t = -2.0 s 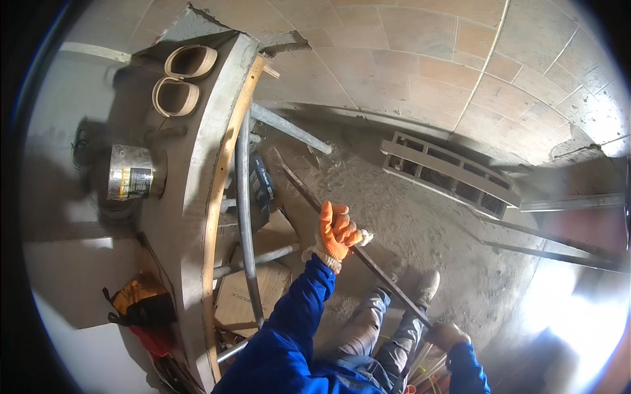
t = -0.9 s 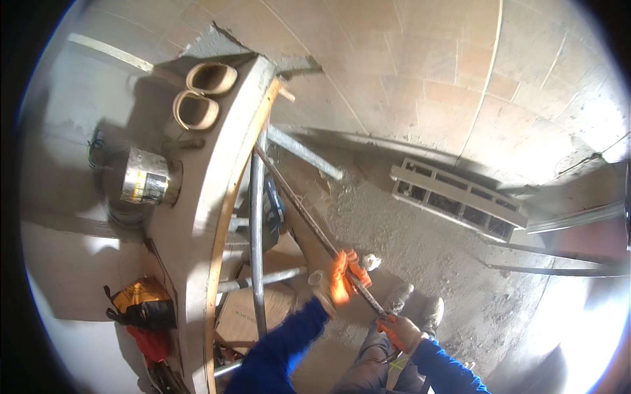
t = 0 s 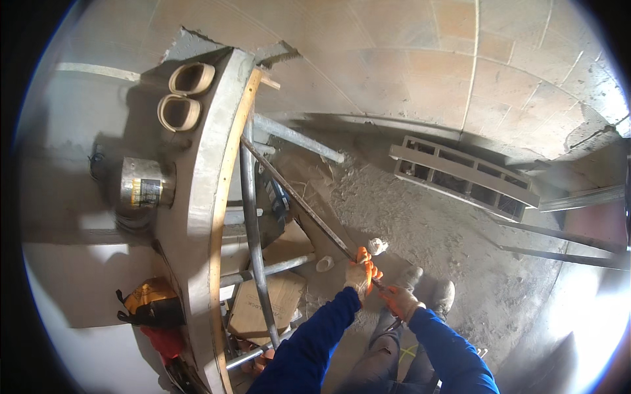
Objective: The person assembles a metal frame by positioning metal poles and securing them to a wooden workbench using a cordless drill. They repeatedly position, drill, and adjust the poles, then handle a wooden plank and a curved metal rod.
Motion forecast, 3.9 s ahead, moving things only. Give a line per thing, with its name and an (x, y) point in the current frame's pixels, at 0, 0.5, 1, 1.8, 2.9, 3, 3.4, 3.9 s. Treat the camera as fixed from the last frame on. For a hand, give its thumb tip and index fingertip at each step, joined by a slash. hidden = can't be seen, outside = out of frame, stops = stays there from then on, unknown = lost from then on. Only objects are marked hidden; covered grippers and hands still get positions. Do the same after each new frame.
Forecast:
long steel crowbar: (327, 231) (290, 247) (298, 248) (320, 212) (306, 229) (317, 236) (341, 234) (348, 244)
left hand: (366, 255)/(366, 256) (326, 293)/(324, 302) (339, 284)/(337, 294) (329, 204)/(334, 204) (326, 227)/(334, 231) (344, 236)/(351, 240) (365, 236)/(370, 237) (368, 244)/(373, 244)
right hand: (380, 294)/(379, 297) (322, 343)/(325, 354) (343, 333)/(343, 340) (381, 261)/(384, 260) (371, 294)/(377, 302) (381, 302)/(388, 310) (396, 305)/(402, 313) (401, 310)/(405, 317)

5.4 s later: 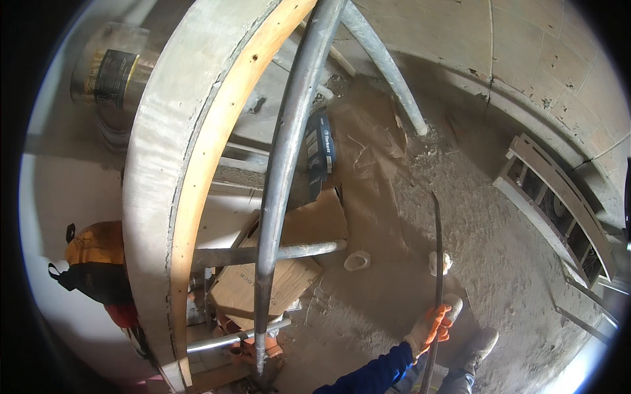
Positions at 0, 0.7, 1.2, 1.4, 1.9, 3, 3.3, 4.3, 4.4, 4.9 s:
long steel crowbar: (439, 294) (433, 277) (437, 278) (440, 272) (443, 268) (448, 281) (445, 284) (449, 292) (448, 292) (448, 281)
long galvanized metal pole: (268, 246) (268, 246) (268, 246) (268, 246) (268, 246) (268, 246) (268, 246) (324, 257) (324, 260) (304, 349)
left hand: (444, 308)/(449, 309) (429, 310)/(449, 309) (439, 312)/(451, 306) (444, 313)/(455, 307) (452, 313)/(452, 319) (462, 320)/(459, 312) (358, 318)/(331, 313) (313, 346)/(294, 340) (317, 344)/(300, 337) (325, 339)/(310, 330)
right hand: (420, 377)/(410, 381) (417, 351)/(409, 354) (420, 341)/(413, 344) (422, 339)/(416, 342) (426, 338)/(421, 340) (429, 359)/(424, 359) (428, 364)/(424, 363) (424, 391)/(419, 389) (424, 390)/(420, 390) (460, 366)/(456, 367)

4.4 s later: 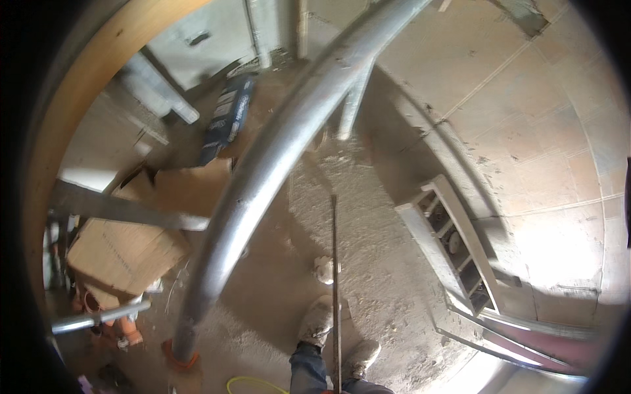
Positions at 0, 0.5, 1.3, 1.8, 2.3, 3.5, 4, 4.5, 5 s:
long steel crowbar: (336, 300) (343, 290) (383, 265) (390, 284) (390, 284) (390, 284) (390, 284) hidden hidden
long galvanized metal pole: (225, 241) (200, 336) (205, 313) (204, 332) (149, 317) (166, 279) (127, 296) (155, 370) (185, 391)
left hand: (195, 345)/(172, 334) (206, 341)/(185, 327) (201, 339)/(187, 325) (205, 365)/(194, 345) (148, 372)/(145, 357) (147, 337)/(142, 325) (123, 354)/(121, 341) (163, 385)/(161, 372) outside/(176, 388)
right hand: outside (355, 375)/(350, 377) (411, 325)/(419, 315) (215, 261)/(215, 252) (152, 240)/(162, 241) (250, 354)/(252, 345) (138, 307)/(160, 271) (184, 257)/(192, 245) (193, 235)/(203, 177)

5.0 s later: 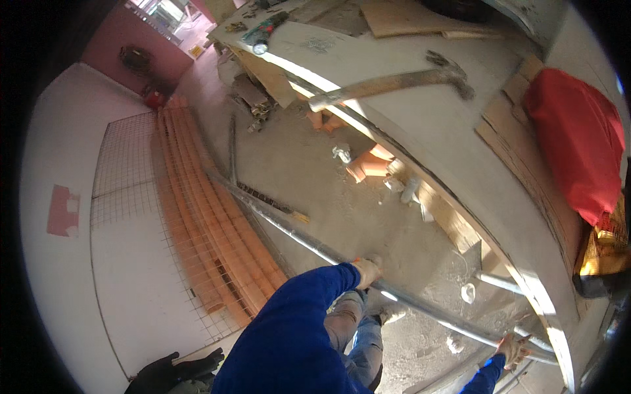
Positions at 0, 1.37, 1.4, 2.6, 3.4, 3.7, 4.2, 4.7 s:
long galvanized metal pole: (380, 288) (287, 203) (283, 200) (274, 161) stops
teal cordless drill: (264, 30) (264, 30) (264, 30) (264, 30) (269, 33) (265, 38) (221, 28) (239, 36)
left hand: (366, 280)/(375, 275) (268, 221)/(267, 214) (264, 228)/(264, 222) (321, 249)/(323, 247) (271, 54)/(265, 63) (273, 61)/(277, 53) (233, 38)/(224, 26) outside
right hand: (514, 335)/(530, 342) (356, 293)/(366, 283) (348, 280)/(357, 271) (415, 391)/(414, 390) (403, 388)/(405, 386) (344, 389)/(346, 388) (403, 375)/(403, 375) outside

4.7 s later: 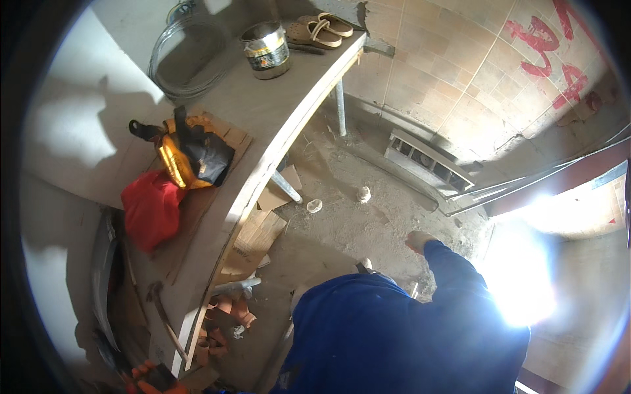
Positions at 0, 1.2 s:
teal cordless drill: (153, 378) (361, 104)
left hand: (140, 384)/(130, 369) (364, 127)/(367, 122)
right hand: (406, 243)/(410, 244) (438, 211)/(437, 214)

